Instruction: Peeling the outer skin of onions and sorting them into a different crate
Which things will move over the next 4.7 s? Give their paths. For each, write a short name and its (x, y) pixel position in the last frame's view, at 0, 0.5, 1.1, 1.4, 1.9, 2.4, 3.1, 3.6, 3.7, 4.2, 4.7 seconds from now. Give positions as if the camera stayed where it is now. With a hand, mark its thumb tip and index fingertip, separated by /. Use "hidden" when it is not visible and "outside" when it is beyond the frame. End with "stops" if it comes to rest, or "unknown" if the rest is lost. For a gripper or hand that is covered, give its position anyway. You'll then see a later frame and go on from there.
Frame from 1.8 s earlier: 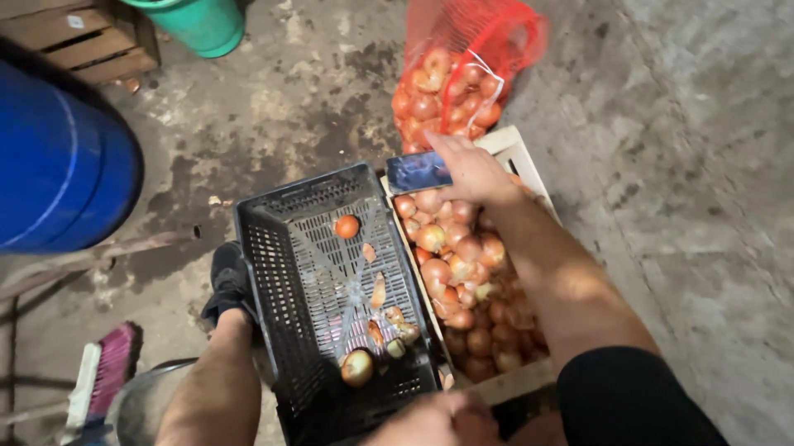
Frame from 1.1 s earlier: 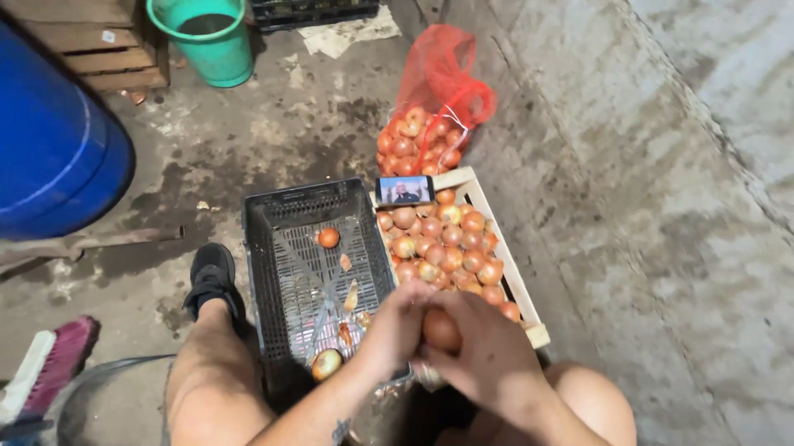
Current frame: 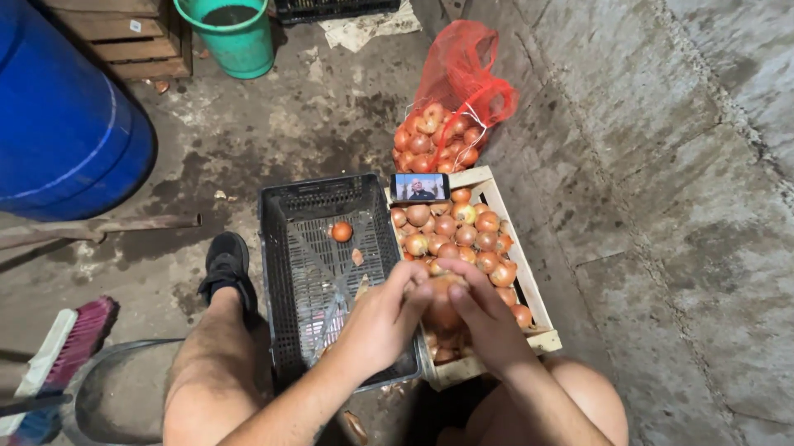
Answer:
brown onion: (444, 301) (398, 320) (314, 236) stops
brown onion: hidden hidden hidden hidden (427, 293) (442, 302) (483, 306) (488, 297) (476, 296) (411, 270) (351, 246)
left hand: (427, 285)/(425, 286) (419, 267)/(411, 273) (441, 335)/(431, 335) (445, 338)/(445, 282) (424, 273)/(452, 276) (451, 316)/(440, 296) (475, 295)/(461, 298) (475, 274)/(481, 287) (489, 288)/(486, 293) (405, 297)/(399, 307) (442, 336)/(435, 308)
right hand: (453, 287)/(440, 266) (463, 274)/(465, 264) (456, 329)/(463, 319) (444, 268)/(452, 281) (443, 313)/(446, 244) (442, 327)/(445, 302) (469, 329)/(463, 283) (491, 321)/(489, 276) (485, 323)/(476, 277) (553, 255)/(559, 227) (474, 331)/(488, 317)

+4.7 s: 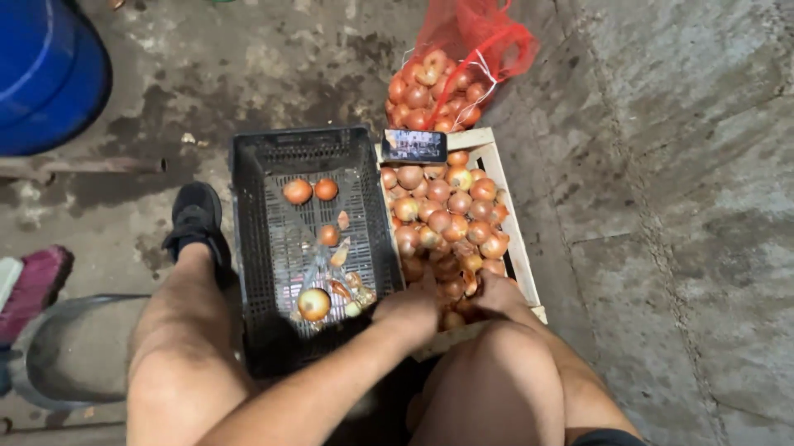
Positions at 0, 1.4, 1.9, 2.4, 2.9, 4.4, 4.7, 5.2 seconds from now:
brown onion: hidden (421, 275) (365, 307) (320, 212) stops
brown onion: hidden hidden hidden hidden hidden hidden (434, 306) (452, 274)
left hand: (431, 314)/(425, 283) (410, 246)/(427, 245) (396, 234)/(420, 229) (428, 291)/(434, 294) (439, 299)/(427, 231) (461, 323)/(471, 311) (430, 263)/(438, 262) (469, 297)/(449, 219)
right hand: (460, 303)/(475, 288) (461, 227)/(438, 249) (394, 300)/(393, 274) (426, 244)/(425, 228) (435, 220)/(445, 232) (445, 288)/(426, 262) (441, 262)/(432, 254) (454, 229)/(426, 255)

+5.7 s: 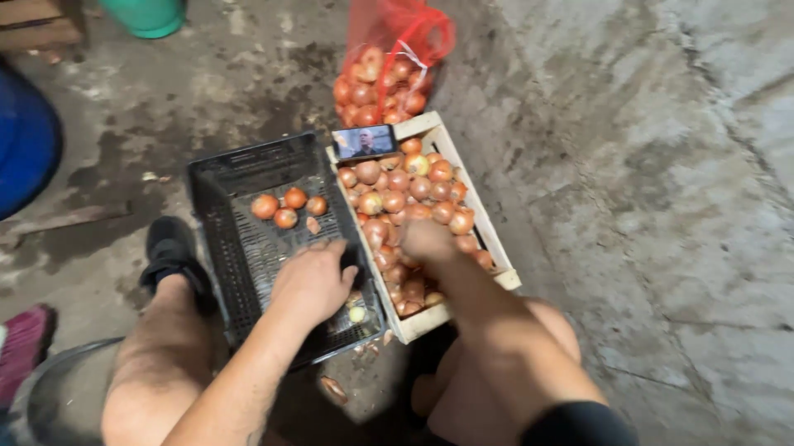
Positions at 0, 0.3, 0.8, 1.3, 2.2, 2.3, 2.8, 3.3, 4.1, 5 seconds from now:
brown onion: (303, 277) (263, 300) stops
brown onion: hidden hidden hidden (418, 230) (403, 265) (394, 272) hidden hidden (315, 278) (315, 278)
brown onion: hidden hidden hidden hidden hidden hidden hidden hidden (403, 269) (388, 249)
left hand: (354, 269)/(345, 246) (341, 286)/(337, 270) (360, 306)/(356, 277) (430, 253)/(389, 207) (394, 234)/(401, 222) (393, 250)/(407, 230) (358, 299)/(355, 276) (354, 317)/(351, 297) (428, 282)/(420, 248) (391, 257)/(389, 229)
right hand: (401, 234)/(406, 242) (367, 230)/(374, 246) (361, 251)/(366, 249) (414, 205)/(421, 222) (404, 219)/(396, 207) (412, 228)/(413, 195) (401, 267)/(400, 255) (401, 300)/(405, 270) (417, 215)/(428, 239) (395, 249)/(387, 232)

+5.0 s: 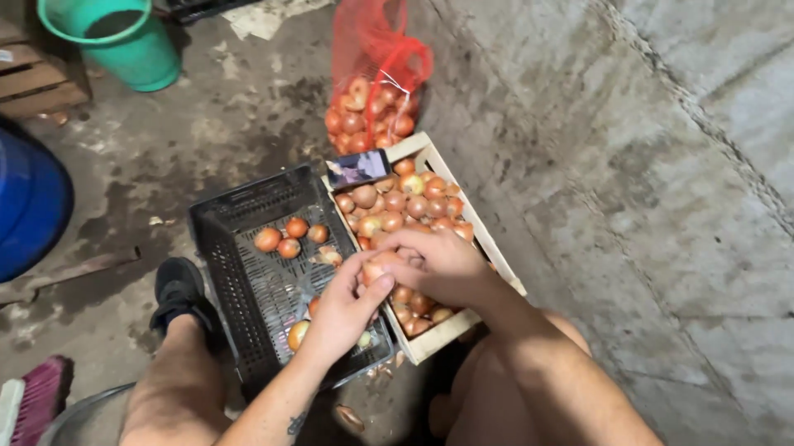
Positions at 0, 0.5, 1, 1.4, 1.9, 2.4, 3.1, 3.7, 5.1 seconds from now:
brown onion: (382, 270) (397, 282) (394, 272) (381, 265) (340, 328) (333, 335) (324, 344) stops
orange-brown onion: hidden hidden hidden hidden hidden hidden (432, 235) (448, 236) (409, 278)
left hand: (385, 278)/(382, 251) (412, 306)/(394, 261) (400, 289)/(393, 241) (376, 275)/(387, 242) (347, 357)/(335, 343) (405, 247)/(418, 223) (451, 252)/(440, 220) (476, 246)/(448, 221) (427, 302)/(396, 232)
right hand: (387, 270)/(379, 255) (430, 241)/(433, 244) (402, 238)/(387, 250) (405, 238)/(402, 236) (409, 238)/(411, 201) (476, 159)/(465, 147) (424, 237)/(418, 211) (449, 197)/(450, 215) (439, 228)/(443, 231)

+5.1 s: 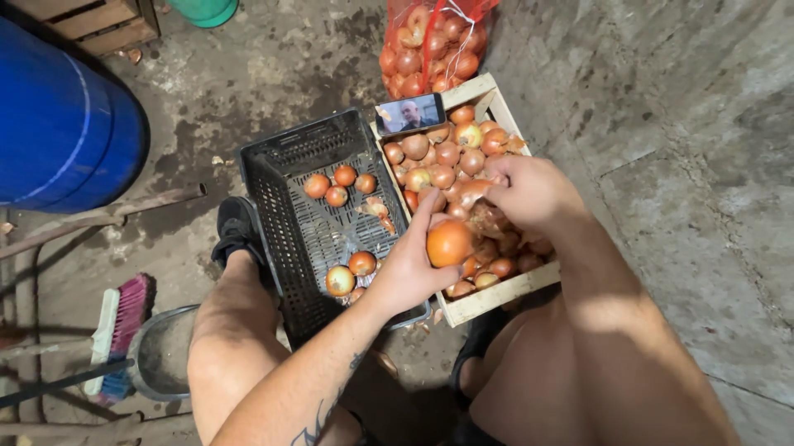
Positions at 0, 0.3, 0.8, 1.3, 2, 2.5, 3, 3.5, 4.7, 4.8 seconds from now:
orange-brown onion: (449, 242) (437, 265) (336, 299) stops
brown onion: hidden hidden hidden hidden hidden hidden (457, 223) (436, 249) hidden hidden
left hand: (463, 273)/(437, 192) (444, 243)/(451, 236) (416, 275)/(418, 272) (449, 211)/(451, 190) (441, 205)/(443, 194) (472, 210)/(469, 202) (451, 189)/(463, 219) (438, 257)/(440, 242) (382, 247)/(378, 235) (386, 271)/(385, 259)
right hand: (488, 190)/(494, 193) (449, 203)/(473, 160) (476, 184)/(480, 150) (519, 118)/(509, 107) (546, 134)/(531, 124) (518, 163)/(504, 143) (446, 256)/(438, 205) (443, 259)/(451, 266) (458, 192)/(460, 183) (452, 202)/(455, 193)

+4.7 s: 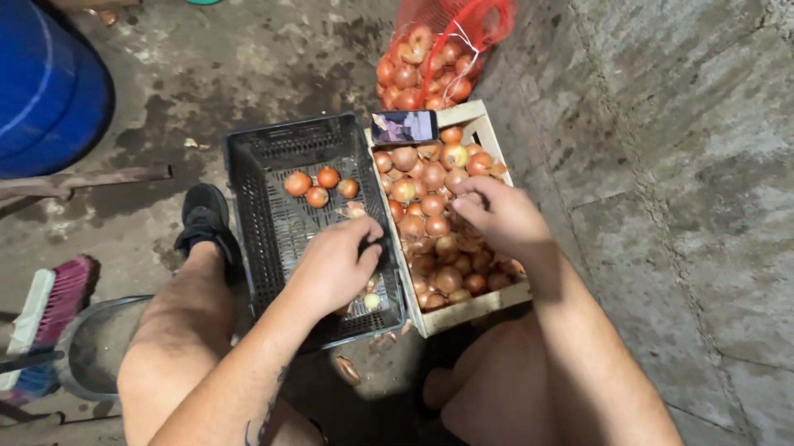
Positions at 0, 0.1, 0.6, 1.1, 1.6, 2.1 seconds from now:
brown onion: hidden hidden hidden (427, 262) (413, 281) (406, 307)
left hand: (381, 250)/(377, 238) (380, 275)/(379, 263) (333, 246)/(327, 218) (451, 295)/(434, 236) (380, 262)/(403, 253) (433, 314)/(443, 295)
right hand: (457, 206)/(457, 198) (445, 215)/(447, 207) (428, 289)/(440, 269) (437, 225)/(438, 234) (441, 268)/(421, 259) (444, 280)/(403, 265)

